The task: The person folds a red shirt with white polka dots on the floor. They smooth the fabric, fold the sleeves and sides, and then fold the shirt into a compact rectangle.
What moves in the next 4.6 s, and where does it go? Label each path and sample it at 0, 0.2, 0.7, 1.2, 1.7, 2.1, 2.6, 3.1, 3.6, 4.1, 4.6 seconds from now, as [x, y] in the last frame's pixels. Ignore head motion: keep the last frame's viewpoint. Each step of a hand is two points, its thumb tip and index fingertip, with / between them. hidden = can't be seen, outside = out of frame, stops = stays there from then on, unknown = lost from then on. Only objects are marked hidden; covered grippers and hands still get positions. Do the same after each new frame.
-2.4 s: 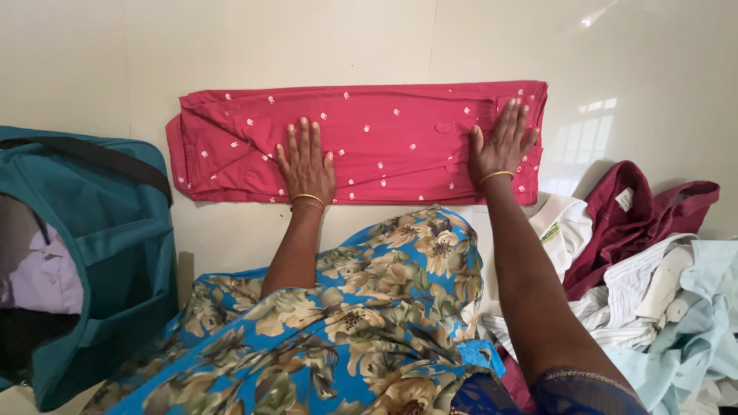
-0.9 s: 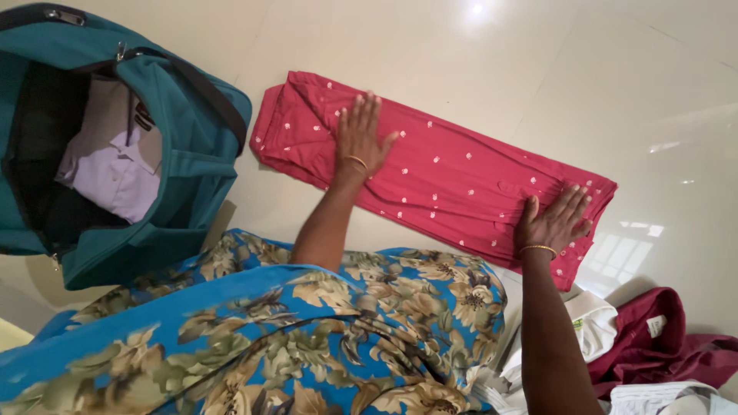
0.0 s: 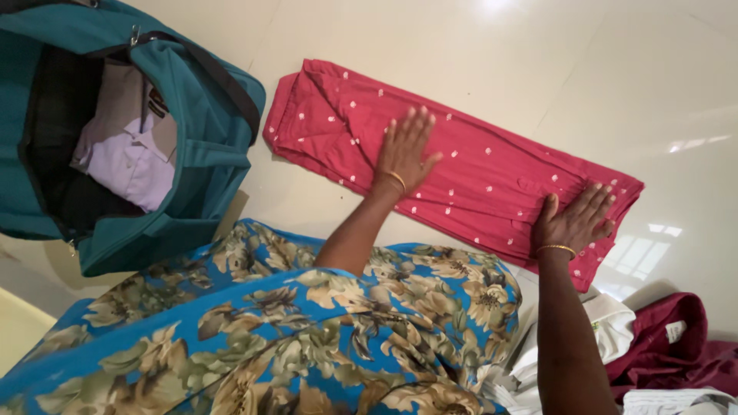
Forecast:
left hand: [440, 151]/[430, 113] [400, 126]/[385, 91] [359, 110]/[346, 76] [445, 175]/[441, 136] [374, 122]/[365, 87] [412, 177]/[405, 139] [411, 176]/[409, 140] [407, 175]/[404, 139] [420, 209]/[427, 173] [418, 198]/[419, 190] [415, 195]/[416, 189]
right hand: [551, 192]/[599, 184] [549, 192]/[599, 184] [551, 191]/[601, 185] [552, 194]/[600, 186] [553, 193]/[601, 186] [559, 196]/[602, 189] [463, 213]/[476, 174] [558, 233]/[596, 223] [573, 241]/[577, 239] [594, 229]/[596, 222] [593, 246]/[594, 239]

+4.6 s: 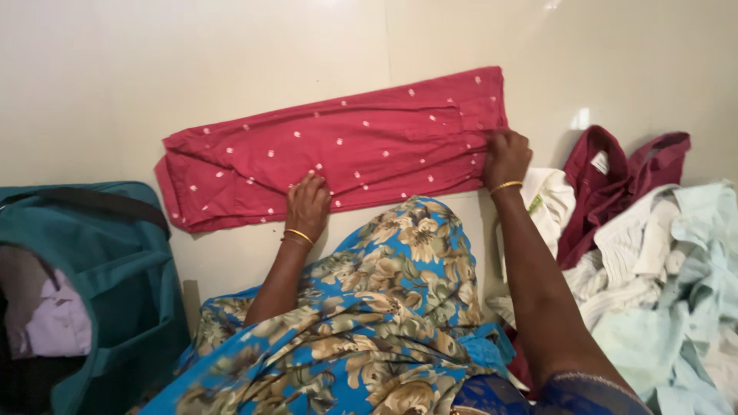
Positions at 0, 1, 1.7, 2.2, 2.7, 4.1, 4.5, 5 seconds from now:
red shirt with white polka dots: [338, 151] [343, 164] [338, 158] [343, 162] [343, 159] [315, 160] [316, 156] [313, 162]
left hand: [329, 197]/[326, 191] [327, 208]/[323, 203] [285, 148]/[257, 122] [221, 188]/[191, 169] [250, 182]/[225, 161] [321, 140]/[350, 131] [364, 139]/[360, 127] [348, 145]/[353, 137]
right hand: [493, 146]/[489, 139] [483, 126]/[494, 111] [463, 136]/[487, 105] [481, 142]/[518, 132] [475, 132]/[490, 143] [361, 164]/[363, 145] [414, 133]/[414, 127] [385, 146]/[400, 123]

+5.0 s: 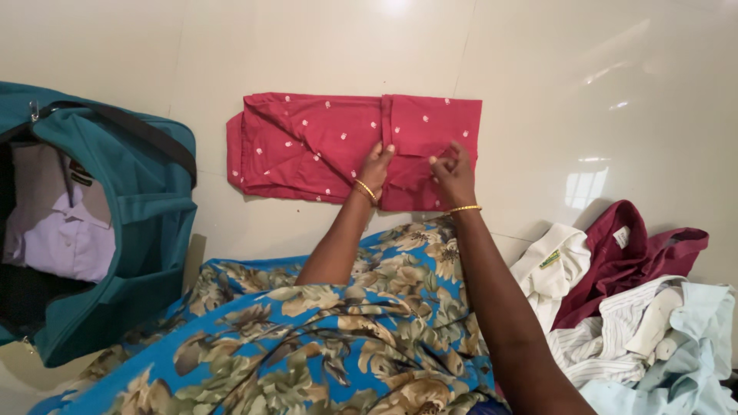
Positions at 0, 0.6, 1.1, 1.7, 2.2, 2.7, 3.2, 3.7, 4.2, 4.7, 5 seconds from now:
red shirt with white polka dots: [354, 151] [360, 149] [364, 149] [356, 149] [356, 149] [356, 149] [356, 149] [360, 111] [351, 92] [411, 52] [405, 56]
left hand: [392, 145]/[398, 139] [412, 149]/[395, 132] [408, 144]/[391, 119] [437, 134]/[437, 102] [423, 129]/[404, 91] [476, 140]/[476, 105] [386, 136]/[363, 106] [365, 107]/[351, 69] [382, 149]/[369, 119] [407, 136]/[401, 102] [425, 164]/[425, 132]
right hand: [431, 158]/[451, 140] [475, 148]/[480, 132] [486, 150]/[491, 139] [444, 132]/[459, 104] [448, 123]/[476, 99] [450, 129]/[469, 98] [443, 131]/[465, 102] [438, 118]/[463, 94] [414, 139]/[414, 104] [419, 133]/[447, 109] [428, 135]/[439, 105]

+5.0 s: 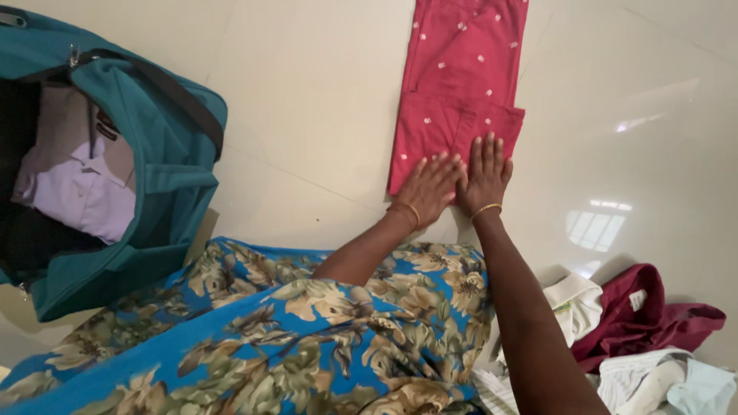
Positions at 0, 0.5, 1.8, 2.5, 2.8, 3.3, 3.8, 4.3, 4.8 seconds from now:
left hand: [453, 193]/[460, 161] [435, 138]/[437, 104] [446, 193]/[457, 164] [445, 194]/[460, 167] [446, 193]/[459, 166] [445, 193]/[458, 165] [446, 190]/[457, 162] [454, 193]/[463, 161] [468, 160]/[476, 126]
right hand: [462, 164]/[479, 137] [456, 167]/[481, 139] [450, 194]/[464, 165] [485, 126]/[506, 103] [495, 132]/[521, 111] [476, 136]/[493, 110] [458, 158]/[472, 131] [469, 163]/[489, 137] [468, 161]/[487, 135]

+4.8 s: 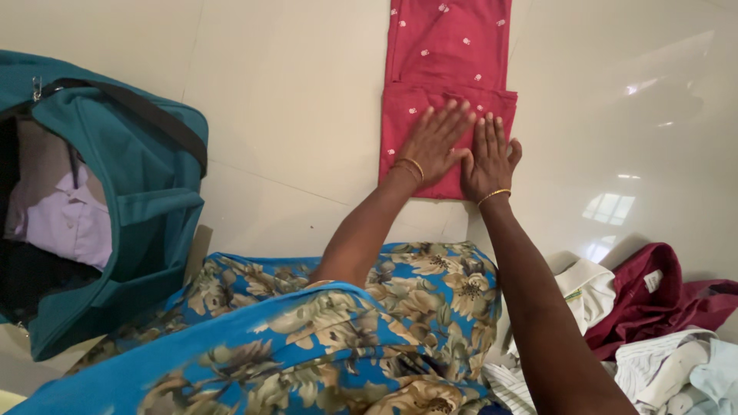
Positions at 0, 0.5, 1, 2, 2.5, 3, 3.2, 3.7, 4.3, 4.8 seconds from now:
red shirt with white polka dots: [447, 74] [447, 74] [447, 74] [447, 74] [447, 74] [458, 63] [457, 64] [456, 66] [457, 60] [457, 60]
left hand: [466, 150]/[471, 112] [425, 88]/[418, 52] [434, 157]/[437, 122] [449, 189]/[459, 159] [452, 196]/[456, 168] [441, 196]/[461, 176] [439, 195]/[462, 177] [444, 201]/[465, 176] [446, 203]/[457, 182] [445, 201]/[465, 176]
right hand: [466, 151]/[484, 120] [470, 151]/[489, 122] [467, 152]/[486, 122] [469, 153]/[489, 123] [447, 107]/[454, 75] [463, 94]/[471, 85] [461, 98]/[471, 90] [459, 90]/[468, 87] [454, 136]/[471, 100] [475, 94]/[498, 63]

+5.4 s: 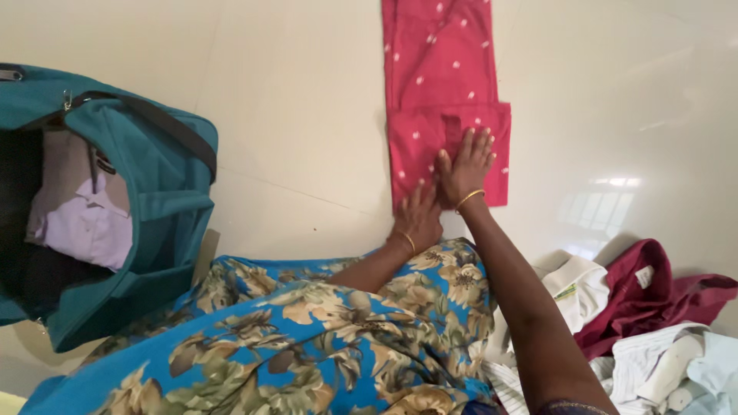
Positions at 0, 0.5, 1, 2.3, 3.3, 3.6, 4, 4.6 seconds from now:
red shirt with white polka dots: [442, 89] [422, 87] [414, 123] [408, 151] [408, 151] [408, 151] [405, 154] [414, 157]
left hand: [435, 222]/[439, 200] [396, 209]/[411, 193] [382, 184]/[397, 168] [405, 130]/[394, 95] [352, 116]/[332, 82] [461, 188]/[464, 154] [457, 191]/[458, 159] [455, 190]/[455, 161]
right hand: [441, 155]/[474, 129] [426, 159]/[450, 118] [458, 174]/[472, 141] [465, 175]/[483, 151] [466, 175]/[484, 150] [467, 177]/[483, 150] [508, 184]/[528, 182] [500, 161]/[518, 157]

